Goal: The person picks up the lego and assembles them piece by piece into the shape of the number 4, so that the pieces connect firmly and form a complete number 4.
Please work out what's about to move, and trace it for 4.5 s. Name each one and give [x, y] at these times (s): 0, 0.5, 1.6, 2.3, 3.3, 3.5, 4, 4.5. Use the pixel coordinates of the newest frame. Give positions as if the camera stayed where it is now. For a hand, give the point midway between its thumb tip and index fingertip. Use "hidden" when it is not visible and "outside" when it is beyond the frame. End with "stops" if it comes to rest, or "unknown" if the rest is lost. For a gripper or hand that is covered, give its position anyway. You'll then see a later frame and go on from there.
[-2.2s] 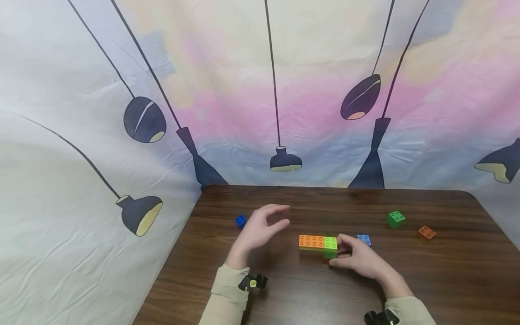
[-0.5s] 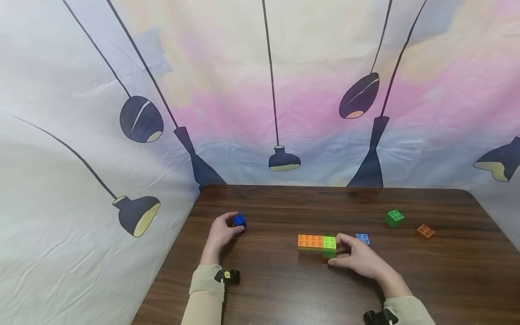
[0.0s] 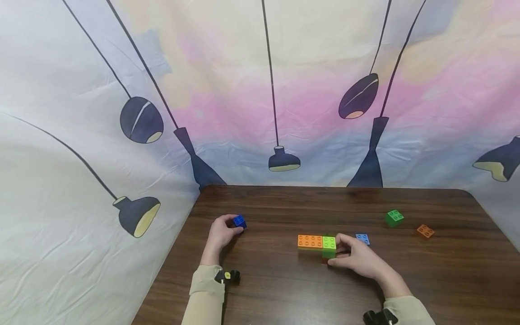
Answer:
dark blue square brick: [240, 221] [240, 222] [244, 219] [295, 230] [302, 234] stops
left hand: [232, 224] [232, 224] [240, 220] [290, 231] [298, 238] stops

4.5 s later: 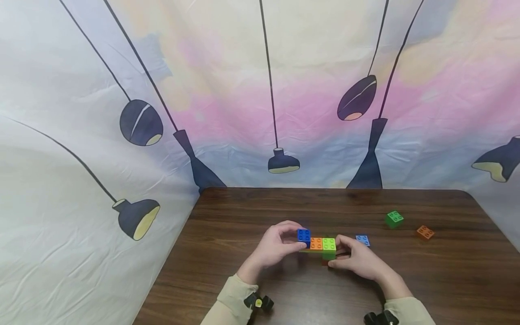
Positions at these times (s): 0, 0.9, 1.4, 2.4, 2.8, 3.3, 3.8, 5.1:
right hand: [324, 259] [324, 259] [324, 258] [322, 243] [324, 247] stops

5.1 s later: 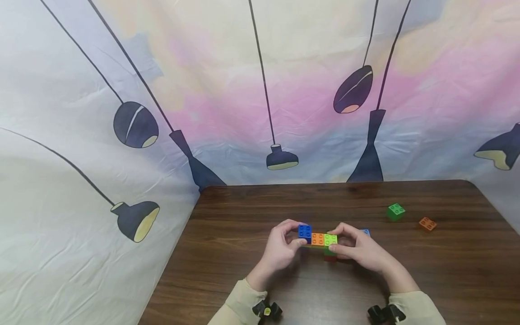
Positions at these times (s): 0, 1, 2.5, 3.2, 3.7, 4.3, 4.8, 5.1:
right hand: [324, 243] [323, 243] [345, 226] [388, 215] [393, 214] [394, 213] [394, 216] [386, 208]

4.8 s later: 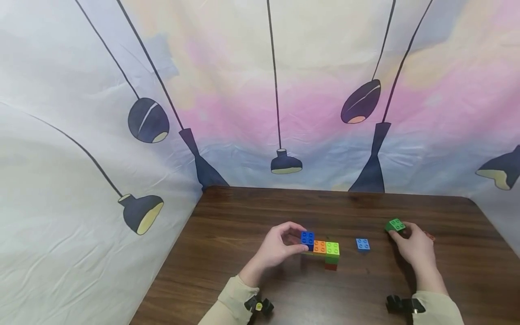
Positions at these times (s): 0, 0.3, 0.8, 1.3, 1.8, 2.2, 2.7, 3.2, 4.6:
green square brick: [395, 227] [392, 217] [345, 234] [337, 242] stops
right hand: [394, 226] [387, 218] [338, 236] [330, 247] stops

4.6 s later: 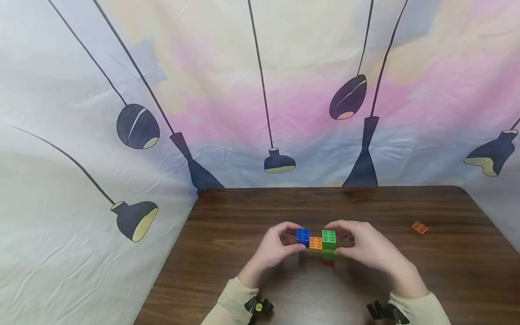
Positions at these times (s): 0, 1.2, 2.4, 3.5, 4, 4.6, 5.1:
light blue square brick: hidden [357, 239] [349, 223] [314, 226] [310, 230] stops
right hand: [324, 241] [349, 239] [342, 224] [308, 229] [304, 233] stops

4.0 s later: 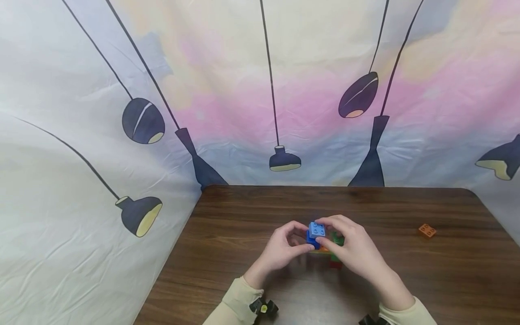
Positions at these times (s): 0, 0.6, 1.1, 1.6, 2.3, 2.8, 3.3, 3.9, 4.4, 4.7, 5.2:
right hand: [310, 233] [309, 235] [309, 234] [310, 239] [310, 240] [311, 242] [312, 244] [319, 240] [355, 212] [369, 216] [406, 212]

